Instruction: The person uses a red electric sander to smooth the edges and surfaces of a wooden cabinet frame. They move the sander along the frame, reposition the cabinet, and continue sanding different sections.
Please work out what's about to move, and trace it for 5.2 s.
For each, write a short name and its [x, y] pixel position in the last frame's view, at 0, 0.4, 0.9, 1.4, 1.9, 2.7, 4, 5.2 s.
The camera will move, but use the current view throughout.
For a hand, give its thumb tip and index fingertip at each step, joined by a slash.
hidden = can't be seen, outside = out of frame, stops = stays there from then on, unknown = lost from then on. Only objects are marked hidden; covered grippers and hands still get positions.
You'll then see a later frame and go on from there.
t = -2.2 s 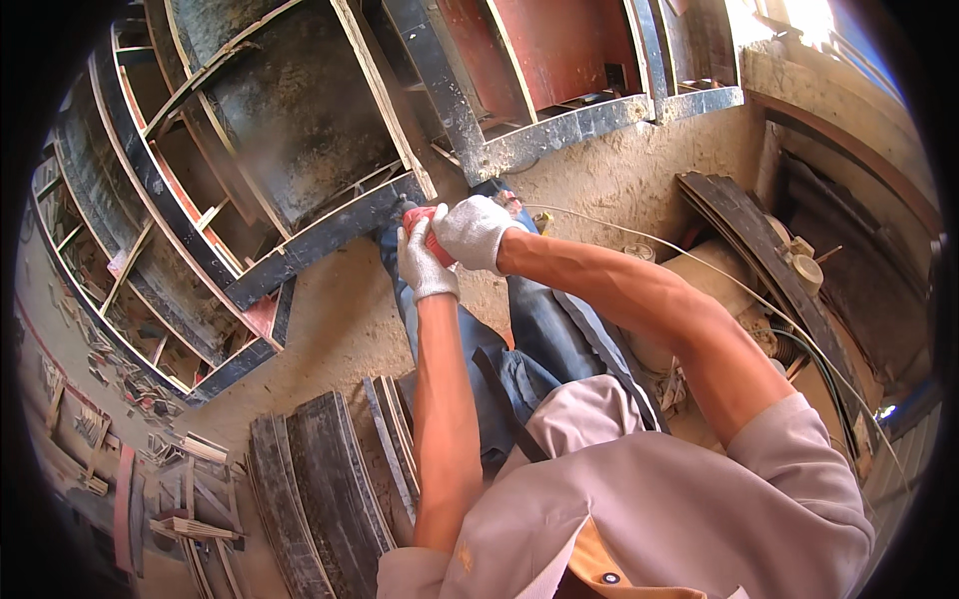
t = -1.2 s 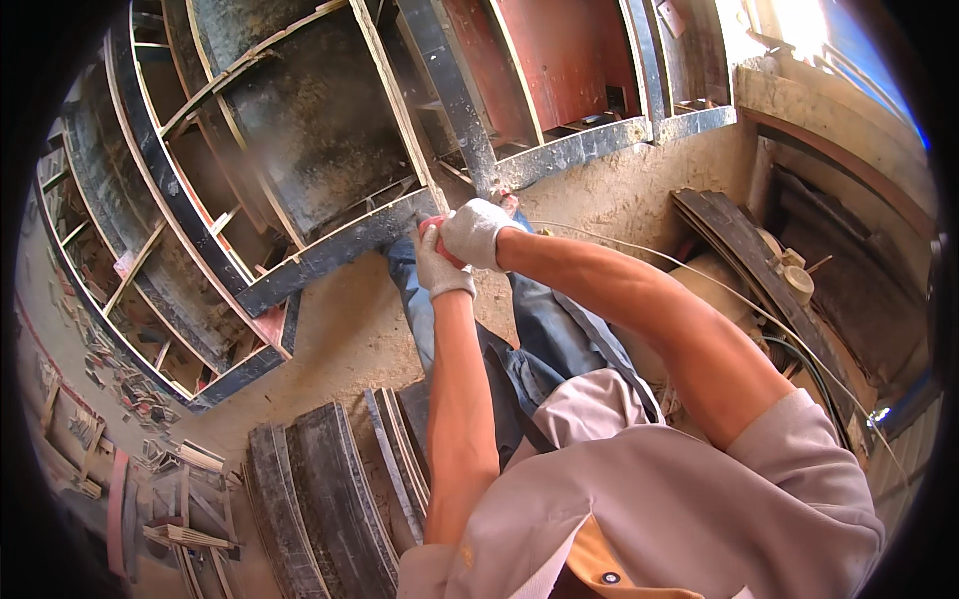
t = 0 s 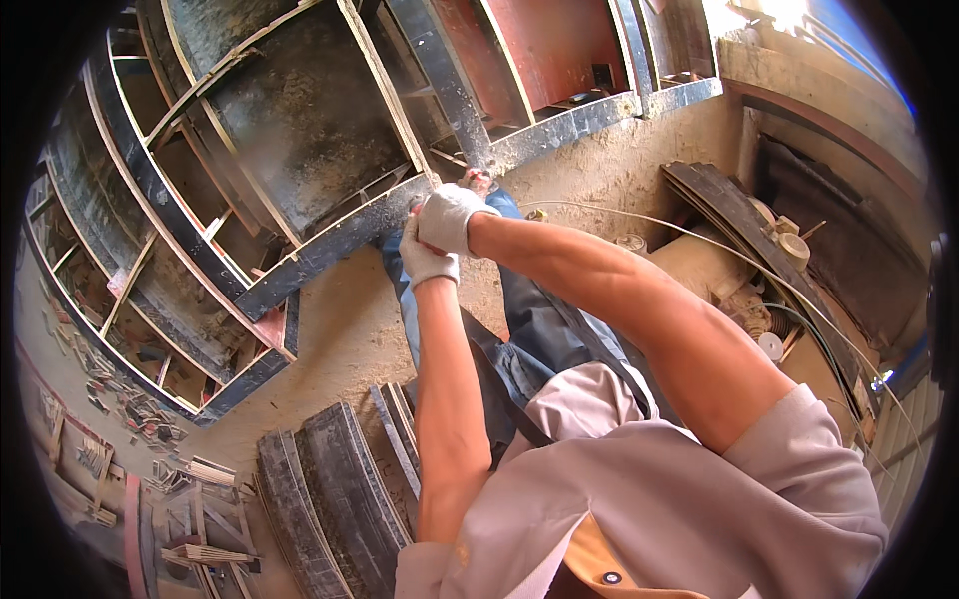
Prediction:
red electric drill: [421, 219] [438, 208] [432, 224] [422, 218] [429, 213] [285, 336] [255, 342] [256, 338]
black power cord: hidden hidden hidden hidden hidden [354, 282] [324, 300] [323, 291]
left hand: [413, 213]/[423, 201] [427, 202]/[434, 191] [415, 205]/[430, 195] [406, 216]/[421, 200] [420, 191]/[436, 180] [285, 322]/[275, 313] [250, 328]/[254, 318] [254, 334]/[256, 322]
right hand: [428, 234]/[441, 229] [448, 207]/[463, 198] [450, 226]/[450, 222] [424, 200]/[441, 182] [440, 205]/[445, 198] [319, 351]/[297, 321] [272, 355]/[267, 340] [257, 350]/[267, 340]

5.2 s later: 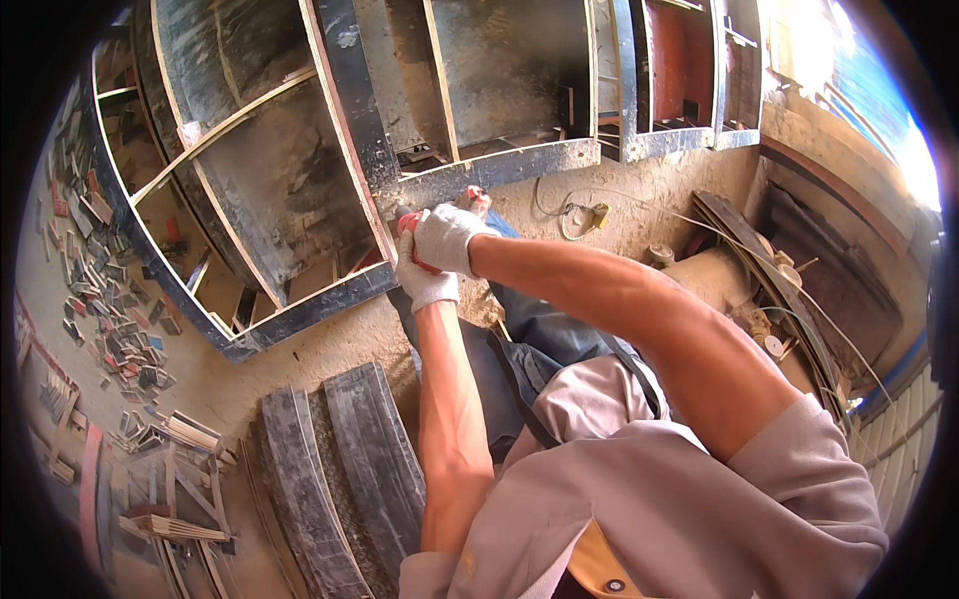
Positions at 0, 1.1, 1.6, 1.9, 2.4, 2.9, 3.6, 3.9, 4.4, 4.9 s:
red electric drill: [415, 234] [418, 232] [430, 255] [420, 311] [410, 318] [410, 317] [403, 312] [402, 311] [397, 296] [402, 300]
black power cord: [536, 195] hidden [518, 213] [514, 226] [503, 244] [496, 246] [424, 247] [412, 256] hidden hidden
left hand: [406, 230]/[411, 218] [398, 209]/[410, 201] [428, 251]/[409, 241] [419, 300]/[400, 294] [406, 306]/[391, 300] [411, 300]/[404, 298] [395, 308]/[392, 296] [393, 305]/[392, 294] [372, 295]/[373, 285] [384, 287]/[388, 277]
right hand: [425, 243]/[434, 236] [422, 229]/[433, 221] [469, 275]/[454, 241] [459, 325]/[440, 295] [442, 330]/[432, 306] [432, 333]/[430, 304] [423, 320]/[425, 308] [420, 318]/[425, 307] [395, 291]/[399, 279] [393, 303]/[400, 289]

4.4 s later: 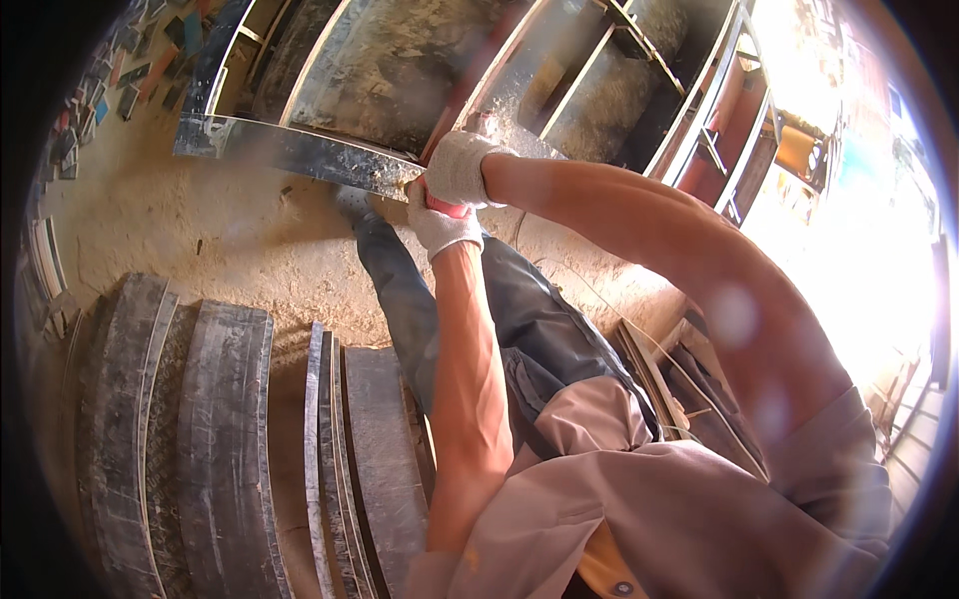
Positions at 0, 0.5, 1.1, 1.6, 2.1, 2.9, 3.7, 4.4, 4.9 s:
red electric drill: [441, 198] [430, 211] [429, 220] [425, 222] [487, 258] [174, 185] [173, 185] [179, 167] [173, 161]
black power cord: hidden hidden [474, 174] [462, 203] [516, 230] [339, 200] [317, 194] [296, 186] [296, 181]
left hand: [416, 178]/[427, 170] [412, 192]/[425, 185] [423, 198]/[422, 191] [440, 209]/[430, 209] [501, 253]/[487, 244] [181, 169]/[182, 169] [185, 166]/[187, 167] [182, 152]/[196, 154] [172, 143]/[195, 145]
right hand: [449, 189]/[456, 183] [438, 198]/[451, 192] [470, 240]/[472, 229] [459, 253]/[459, 236] [506, 311]/[517, 276] [190, 230]/[198, 207] [188, 228]/[198, 207] [177, 188]/[195, 188] [162, 171]/[170, 174]

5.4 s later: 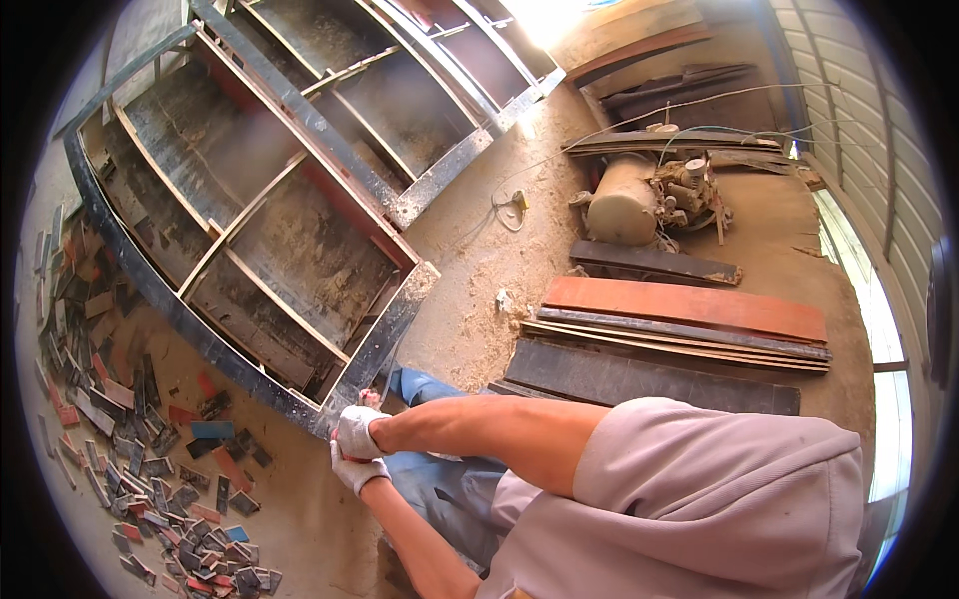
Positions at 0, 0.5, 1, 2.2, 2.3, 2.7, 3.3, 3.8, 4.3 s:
red electric drill: [339, 439] [333, 436] [338, 448] [400, 498] [398, 560] outside outside hidden hidden
black power cord: [390, 374] hidden hidden [495, 364] [475, 428] [482, 410] [642, 421] hidden [123, 99]
yellow extension socket with white cable: [518, 201] [518, 201] [518, 201] [518, 201] [518, 201] [455, 259] [426, 378] [257, 184] [284, 7]
left hand: [332, 440]/[339, 422] [321, 436]/[330, 417] [331, 449]/[334, 434] [406, 508]/[367, 490] [401, 588]/[375, 549] outside unknown
right hand: [351, 443]/[347, 432] [342, 441]/[345, 424] [357, 460]/[358, 453] [496, 441]/[464, 426] [513, 393]/[509, 388] [607, 310]/[602, 316] [781, 238]/[758, 220] unknown

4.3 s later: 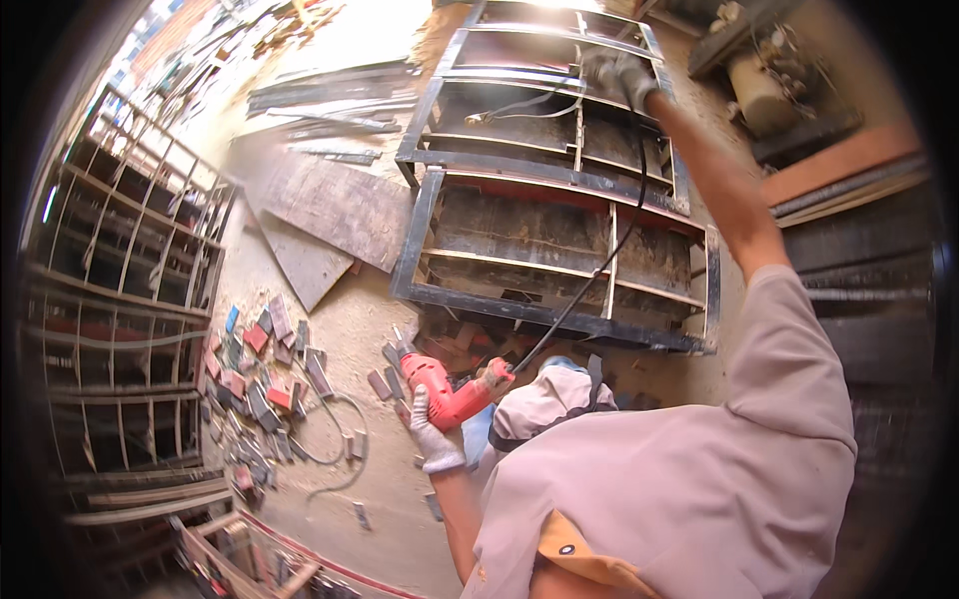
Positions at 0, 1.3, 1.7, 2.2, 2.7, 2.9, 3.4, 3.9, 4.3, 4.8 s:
red electric drill: [439, 392] [396, 301] [395, 298] [394, 294] [396, 298] [393, 297] [394, 302] [392, 291] [403, 301] [382, 273]
black power cord: [622, 240] [465, 271] [464, 271] [464, 268] [477, 274] [478, 272] [486, 274] [483, 267] [493, 267] [450, 233]
left hand: [417, 391]/[403, 380] [404, 297]/[398, 304] [403, 291]/[402, 297] [402, 288]/[400, 292] [402, 297]/[407, 304] [399, 296]/[406, 304] [399, 302]/[406, 310] [397, 285]/[409, 290] [408, 297]/[409, 300] [388, 266]/[389, 272]
right hand: [592, 60]/[586, 63] [402, 316]/[412, 296] [401, 310]/[411, 294] [396, 310]/[411, 294] [398, 300]/[410, 289] [396, 298]/[407, 290] [399, 297]/[410, 289] [392, 292]/[401, 291] [406, 297]/[416, 292] [378, 290]/[396, 270]

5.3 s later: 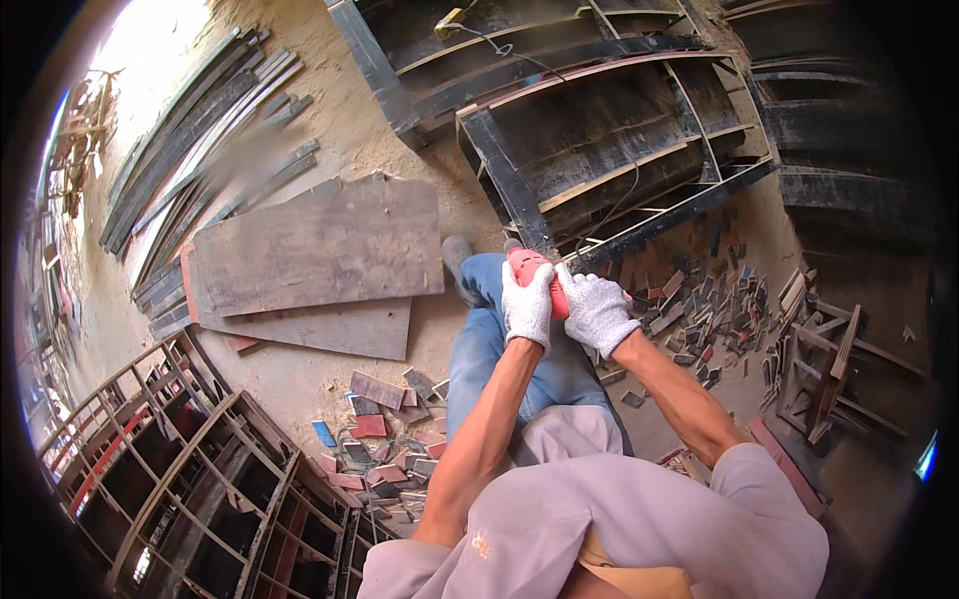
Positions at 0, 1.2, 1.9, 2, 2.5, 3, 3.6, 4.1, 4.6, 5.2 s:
red electric drill: [535, 277] [500, 128] [484, 130] [482, 130] [490, 130] [480, 121] [468, 131] [411, 123] [395, 108] [391, 112]
black power cord: [632, 183] [590, 83] [618, 111] [617, 112] [622, 121] [619, 127] [598, 100] [550, 54] [538, 44] [524, 36]
left hand: [547, 266]/[509, 256] [507, 116]/[493, 119] [483, 131]/[485, 137] [482, 133]/[485, 137] [489, 131]/[489, 136] [476, 123]/[489, 125] [466, 125]/[463, 141] [410, 112]/[400, 136] [396, 103]/[409, 106] [390, 110]/[406, 108]
right hand: [575, 309]/[568, 266] [528, 138]/[524, 123] [493, 113]/[501, 114] [491, 115]/[501, 119] [507, 118]/[512, 120] [485, 117]/[493, 126] [489, 126]/[488, 111] [436, 122]/[430, 107] [403, 101]/[410, 101] [390, 103]/[401, 104]

